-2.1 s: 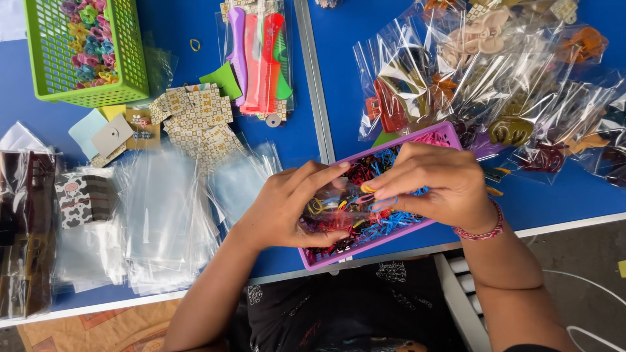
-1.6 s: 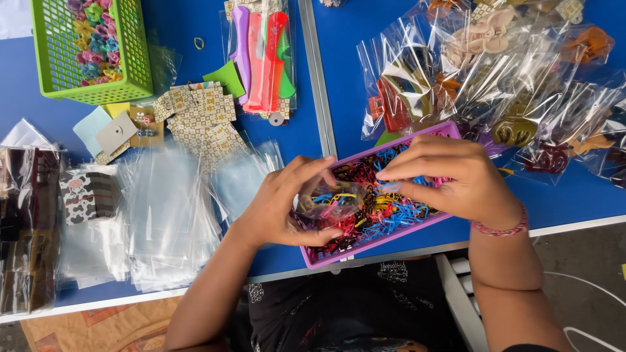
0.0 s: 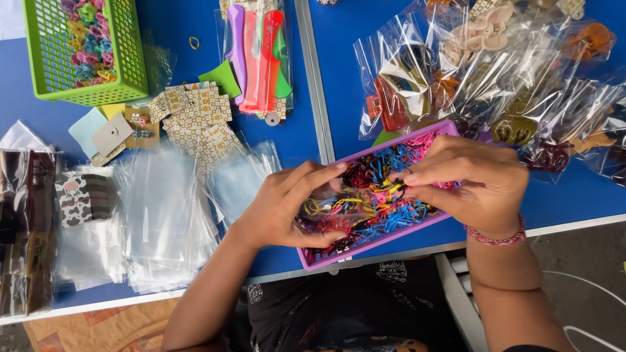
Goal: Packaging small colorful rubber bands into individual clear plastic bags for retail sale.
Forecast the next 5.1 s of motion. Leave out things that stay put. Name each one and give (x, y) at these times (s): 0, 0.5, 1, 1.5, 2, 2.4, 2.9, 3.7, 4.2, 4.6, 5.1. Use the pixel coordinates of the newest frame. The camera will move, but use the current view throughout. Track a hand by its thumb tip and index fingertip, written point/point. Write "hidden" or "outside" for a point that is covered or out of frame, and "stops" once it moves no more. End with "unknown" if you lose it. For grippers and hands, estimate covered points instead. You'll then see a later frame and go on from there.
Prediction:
small clear plastic bag of rubber bands: (336, 205) (334, 207) (303, 202) (322, 191) (341, 186) (328, 184) (318, 177) (347, 195) (352, 194) (345, 203) (342, 186)
bunch of yellow rubber bands: hidden hidden hidden hidden hidden hidden hidden (409, 178) (372, 193) (354, 205) (351, 192)
left hand: (348, 235)/(343, 168) (351, 237)/(348, 170) (319, 239)/(290, 154) (359, 217)/(332, 151) (321, 180)/(318, 181) (326, 192)/(324, 160) (317, 195)/(302, 137) (352, 222)/(345, 170) (350, 224)/(344, 174) (348, 223)/(348, 179) (340, 210)/(336, 163)
right hand: (400, 191)/(412, 177) (369, 206)/(378, 192) (401, 199)/(414, 188) (355, 200)/(360, 170) (374, 175)/(371, 156) (389, 171)/(384, 151) (396, 200)/(384, 194) (412, 175)/(441, 167) (407, 186)/(417, 170) (376, 241)/(370, 203) (388, 184)/(386, 169)

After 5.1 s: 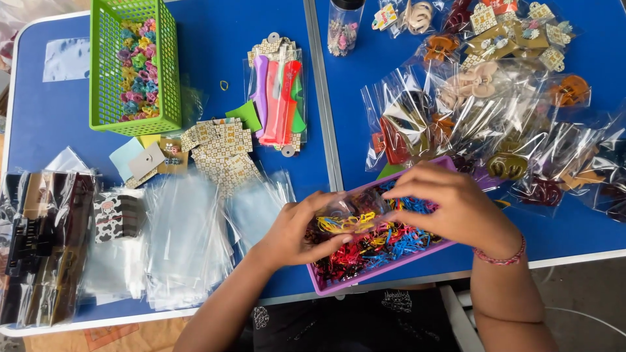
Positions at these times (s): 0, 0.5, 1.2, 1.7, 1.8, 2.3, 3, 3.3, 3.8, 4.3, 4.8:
small clear plastic bag of rubber bands: (350, 215) (348, 217) (355, 219) (356, 222) (357, 223) (316, 201) (308, 137) (330, 129) (332, 122) stops
small clear plastic bag of rubber bands: hidden hidden hidden hidden hidden hidden hidden hidden hidden (263, 214) (255, 191)
bunch of yellow and red rubber bands: hidden hidden (400, 208) (375, 218) (370, 220) hidden hidden hidden hidden hidden hidden
left hand: (347, 237)/(345, 194) (349, 235)/(346, 195) (352, 241)/(350, 201) (356, 243)/(358, 204) (355, 242)/(357, 204) (334, 223)/(311, 174) (312, 125)/(306, 128) (338, 121)/(323, 118) (290, 122)/(287, 113) (250, 199)/(237, 174) (242, 175)/(232, 171)
right hand: (392, 215)/(389, 201) (388, 212)/(383, 216) (403, 203)/(409, 196) (383, 210)/(387, 209) (388, 206)/(388, 209) (412, 200)/(414, 198) (440, 168)/(443, 168) (444, 160)/(446, 159) (444, 162)/(449, 162) (431, 161)/(438, 163) (430, 160)/(437, 162)

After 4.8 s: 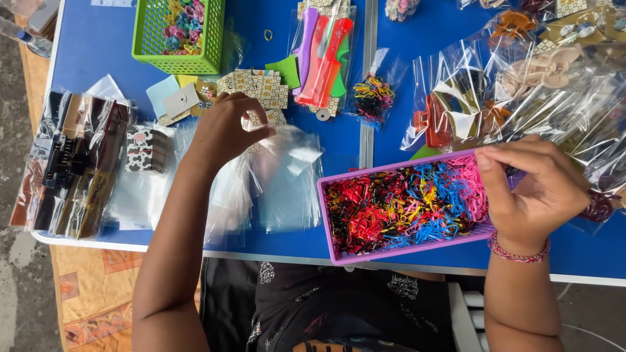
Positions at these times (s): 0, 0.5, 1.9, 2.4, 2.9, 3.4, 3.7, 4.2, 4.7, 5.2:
small clear plastic bag of rubber bands: (284, 152) (287, 130) (350, 176) (368, 197) (368, 213) (370, 217) (371, 217) (366, 213) (368, 217) (366, 222)
bunch of blue and yellow rubber bands: hidden hidden hidden hidden hidden hidden hidden hidden (440, 201) (443, 180)
left hand: (274, 132)/(264, 126) (304, 129)/(297, 103) (354, 161)/(360, 131) (378, 197)/(386, 174) (385, 195)/(391, 192) (395, 193)/(399, 188) (398, 193)/(404, 188) (390, 187)/(393, 186) (398, 208)/(398, 197) (395, 209)/(395, 199)
right hand: (482, 146)/(489, 149) (475, 145)/(481, 146) (457, 216)/(449, 196) (458, 190)/(449, 173) (460, 194)/(445, 187) (446, 206)/(453, 188) (457, 186)/(459, 184) (446, 198)/(433, 198) (446, 202)/(439, 206) (455, 182)/(433, 170)

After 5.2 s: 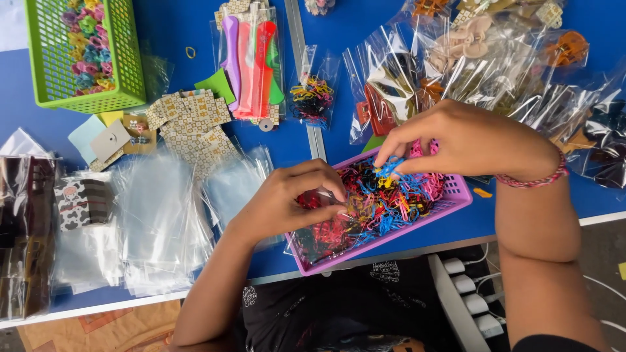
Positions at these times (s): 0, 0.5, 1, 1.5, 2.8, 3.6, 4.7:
small clear plastic bag of rubber bands: (323, 230) (323, 229) (323, 226) (324, 215) (352, 173) (309, 166) (338, 186)
bunch of blue and yellow rubber bands: (388, 171) (356, 181) (348, 195) (344, 193) (352, 179) (314, 181) (323, 195)
left hand: (345, 213)/(344, 203) (345, 208)/(344, 198) (344, 210)/(336, 191) (343, 208)/(335, 174) (365, 215)/(336, 136) (332, 191)/(300, 131) (354, 214)/(343, 145)
right hand: (399, 171)/(378, 163) (363, 185)/(348, 172) (352, 200)/(342, 190) (366, 188)/(336, 187) (365, 176)/(341, 161) (393, 156)/(383, 146) (402, 193)/(381, 199)

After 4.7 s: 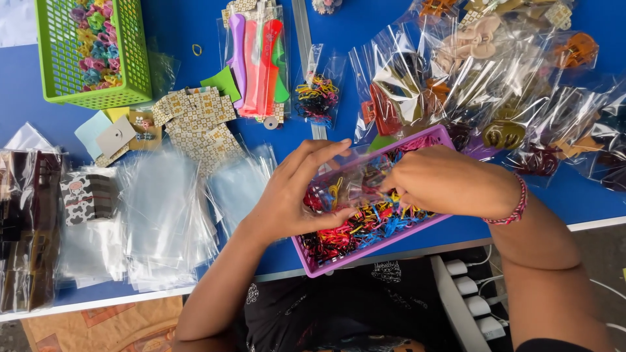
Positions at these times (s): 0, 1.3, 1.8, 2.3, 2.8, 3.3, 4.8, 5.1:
small clear plastic bag of rubber bands: (342, 184) (347, 189) (311, 171) (335, 183) (352, 188) (352, 186) (351, 189) (323, 180)
bunch of blue and yellow rubber bands: (328, 193) (344, 190) (304, 182) hidden hidden hidden hidden hidden
left hand: (358, 213)/(348, 144) (353, 223)/(350, 155) (318, 219)/(308, 135) (345, 214)/(336, 145) (355, 214)/(352, 155) (355, 213)/(353, 154) (352, 220)/(352, 157) (326, 224)/(317, 143)
right hand: (406, 193)/(385, 198) (424, 172)/(410, 159) (443, 81)/(439, 81) (403, 196)/(409, 177) (413, 173)/(403, 167) (410, 178)/(395, 162) (402, 197)/(390, 175) (405, 189)/(391, 179)

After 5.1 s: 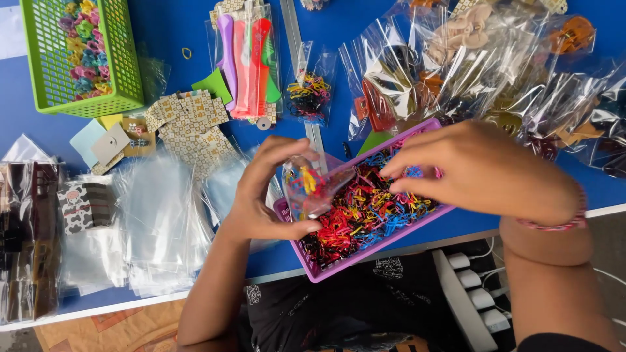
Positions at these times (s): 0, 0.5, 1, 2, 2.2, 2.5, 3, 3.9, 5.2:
small clear plastic bag of rubber bands: (313, 182) (333, 191) (331, 188) (334, 186) (334, 187) (337, 187) (342, 189) (327, 193) (321, 186)
left hand: (319, 226)/(305, 144) (341, 230)/(336, 155) (339, 220)/(336, 150) (340, 214)/(337, 149) (340, 215)/(340, 150) (341, 216)/(340, 151) (346, 218)/(342, 157) (337, 231)/(332, 156) (326, 228)/(312, 151)
right hand: (398, 186)/(384, 177) (383, 181)/(386, 187) (371, 199)/(369, 200) (377, 201)/(372, 200) (380, 198)/(376, 199) (383, 192)/(379, 195) (428, 179)/(414, 165) (375, 214)/(357, 178) (398, 187)/(384, 179)

